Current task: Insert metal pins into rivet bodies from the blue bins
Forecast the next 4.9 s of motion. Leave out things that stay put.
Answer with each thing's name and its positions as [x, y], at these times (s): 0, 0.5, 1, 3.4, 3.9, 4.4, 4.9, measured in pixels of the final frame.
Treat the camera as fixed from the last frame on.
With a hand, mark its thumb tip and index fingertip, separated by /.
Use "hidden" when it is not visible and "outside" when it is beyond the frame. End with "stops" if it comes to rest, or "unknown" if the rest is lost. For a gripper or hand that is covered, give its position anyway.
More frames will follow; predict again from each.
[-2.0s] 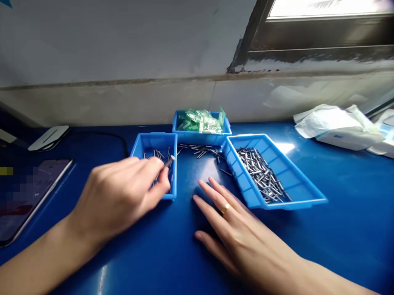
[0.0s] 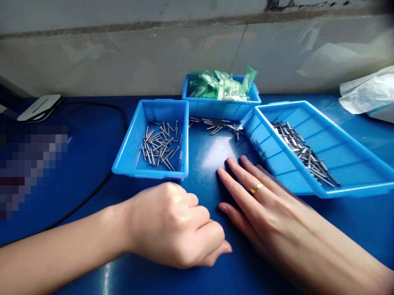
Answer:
large blue bin of rivets: [313, 150] [313, 150] [313, 150] [313, 150] [297, 145] [292, 148] [295, 153]
left hand: [225, 240]/[182, 244] [224, 253]/[176, 254] [226, 269]/[170, 267] [212, 208]/[200, 215] [210, 206]/[201, 212] [212, 207]/[202, 213] [214, 209]/[204, 214]
right hand: [224, 207]/[207, 179] [221, 233]/[202, 202] [230, 234]/[195, 214] [274, 189]/[264, 187] [265, 181]/[258, 163] [267, 199]/[247, 174] [251, 232]/[216, 211]

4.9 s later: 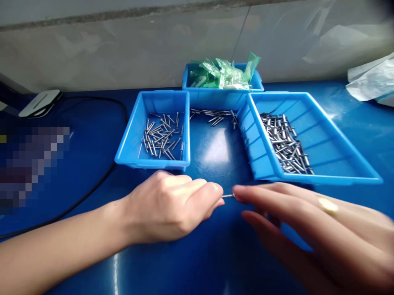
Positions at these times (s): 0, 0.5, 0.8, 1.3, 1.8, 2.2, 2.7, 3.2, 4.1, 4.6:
metal rivet pins: [227, 196] [227, 200] [226, 202] [227, 204] [229, 207] [226, 207] [226, 211] [238, 216] [230, 210] [229, 208]
left hand: [216, 196]/[207, 203] [216, 197]/[207, 207] [217, 198]/[204, 207] [219, 210]/[212, 222] [216, 202]/[206, 218] [224, 207]/[216, 209] [210, 199]/[204, 211] [224, 207]/[225, 211] [223, 204]/[210, 211] [227, 216]/[218, 217]
right hand: [252, 217]/[218, 198] [231, 217]/[222, 219] [225, 240]/[224, 227] [240, 199]/[233, 227] [236, 200]/[240, 232] [240, 203]/[248, 238] [246, 205]/[261, 243] [245, 201]/[247, 239] [237, 207]/[247, 238] [238, 206]/[248, 239]

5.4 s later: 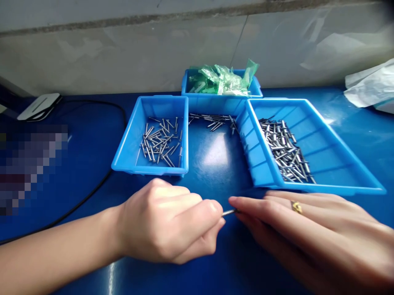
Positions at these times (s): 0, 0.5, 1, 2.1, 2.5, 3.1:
metal rivet pins: [228, 212] [231, 218] [224, 221] [229, 217] [231, 215] [233, 213]
left hand: [215, 210]/[207, 221] [207, 213]/[206, 226] [218, 212]/[206, 220] [223, 227]/[225, 229] [209, 203]/[204, 218] [217, 211]/[217, 216]

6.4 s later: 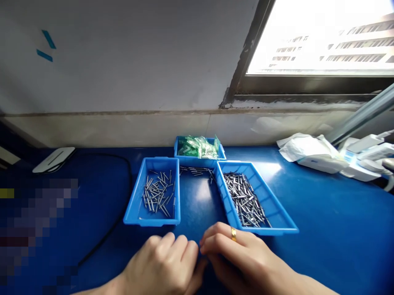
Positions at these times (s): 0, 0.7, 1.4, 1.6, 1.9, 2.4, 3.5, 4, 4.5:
metal rivet pins: hidden [212, 258] [215, 290] [215, 271] [210, 259] [212, 259] hidden [212, 267] [211, 260]
left hand: [198, 254]/[191, 267] [205, 255]/[193, 270] [198, 264]/[197, 280] [200, 255]/[195, 273] [202, 255]/[198, 266] [205, 260]/[196, 271] [203, 268]/[205, 278] [207, 263]/[196, 274] [193, 255]/[192, 277]

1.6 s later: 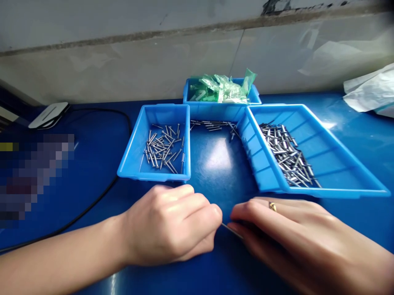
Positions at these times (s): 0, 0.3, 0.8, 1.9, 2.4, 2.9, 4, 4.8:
metal rivet pins: [231, 229] [224, 217] [227, 217] hidden [227, 225] [225, 218] [231, 217] [229, 252]
left hand: [211, 212]/[204, 228] [215, 213]/[207, 222] [219, 218]/[205, 226] [216, 226]/[216, 235] [220, 221]/[205, 229] [203, 211]/[200, 231] [215, 209]/[196, 231] [218, 227]/[230, 234]
right hand: [234, 218]/[242, 245] [249, 209]/[246, 245] [251, 215]/[255, 248] [238, 246]/[245, 235] [244, 221]/[253, 256] [246, 212]/[246, 243] [259, 224]/[247, 242] [233, 211]/[239, 240]

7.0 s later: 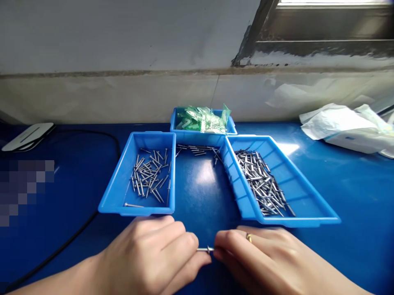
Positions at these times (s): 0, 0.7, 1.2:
metal rivet pins: [207, 250] [213, 245] [218, 248]
left hand: [200, 244]/[192, 260] [199, 249]/[211, 264] [199, 250]/[201, 258]
right hand: [225, 243]/[228, 274] [239, 244]/[214, 257] [241, 254]/[224, 262]

